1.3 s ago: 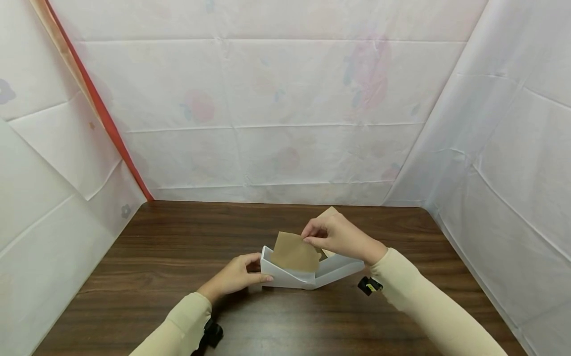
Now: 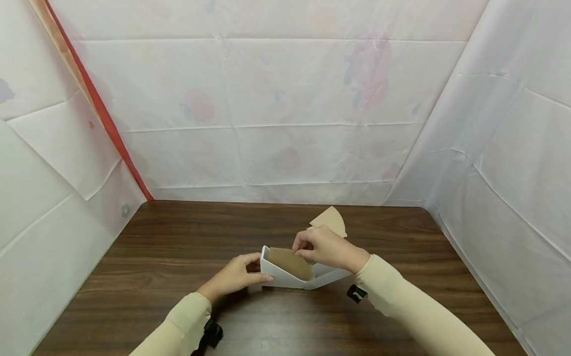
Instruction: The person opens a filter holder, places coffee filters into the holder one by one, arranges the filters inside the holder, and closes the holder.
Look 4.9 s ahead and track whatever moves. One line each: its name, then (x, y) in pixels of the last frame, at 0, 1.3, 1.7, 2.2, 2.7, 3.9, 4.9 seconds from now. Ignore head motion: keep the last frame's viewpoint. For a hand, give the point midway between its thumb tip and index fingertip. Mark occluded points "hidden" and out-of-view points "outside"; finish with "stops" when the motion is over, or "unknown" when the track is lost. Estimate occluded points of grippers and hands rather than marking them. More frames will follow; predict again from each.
right hand: (288, 256) (282, 260) (281, 260) (281, 258) (290, 248) (321, 218) (332, 226)

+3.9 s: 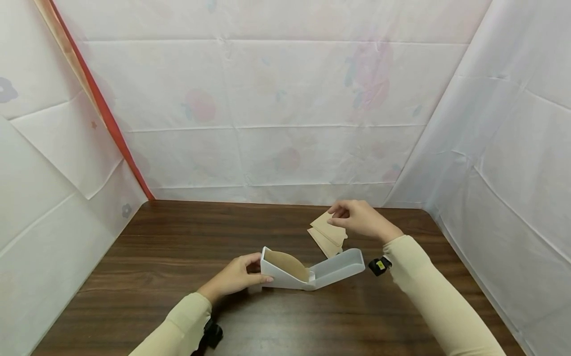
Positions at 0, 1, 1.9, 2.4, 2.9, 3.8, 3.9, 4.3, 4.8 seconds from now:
right hand: (322, 219) (332, 227) (333, 224) (332, 223) (334, 223) stops

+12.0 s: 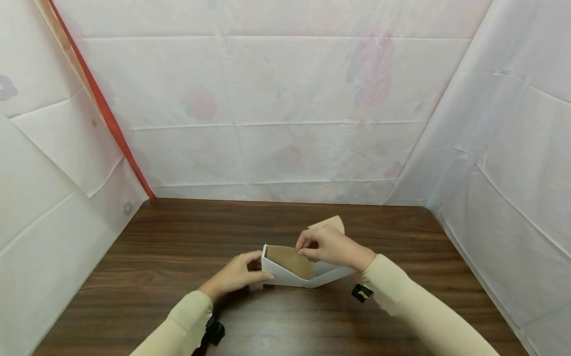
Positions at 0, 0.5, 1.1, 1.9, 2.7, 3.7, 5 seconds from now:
right hand: (291, 254) (290, 255) (287, 260) (286, 262) (288, 259) (299, 245) (326, 225)

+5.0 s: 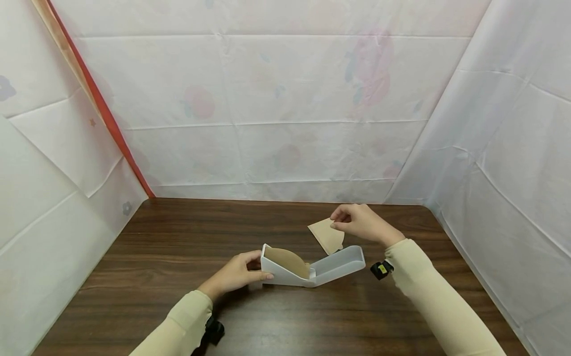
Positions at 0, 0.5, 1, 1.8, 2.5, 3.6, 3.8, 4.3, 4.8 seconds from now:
right hand: (325, 225) (331, 224) (332, 230) stops

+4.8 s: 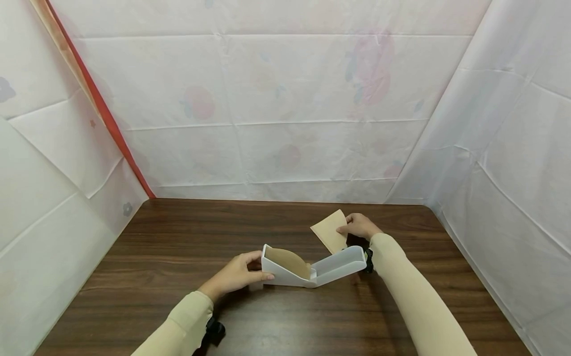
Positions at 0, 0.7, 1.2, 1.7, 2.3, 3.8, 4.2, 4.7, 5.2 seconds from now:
brown paper coffee filter: (330, 230) (330, 229) (330, 225) (330, 223) (327, 220) (318, 221) (311, 225) (301, 235) (296, 240)
right hand: (334, 230) (337, 221) (336, 216) (336, 214) (334, 211) (325, 208) (319, 212) (307, 222) (300, 227)

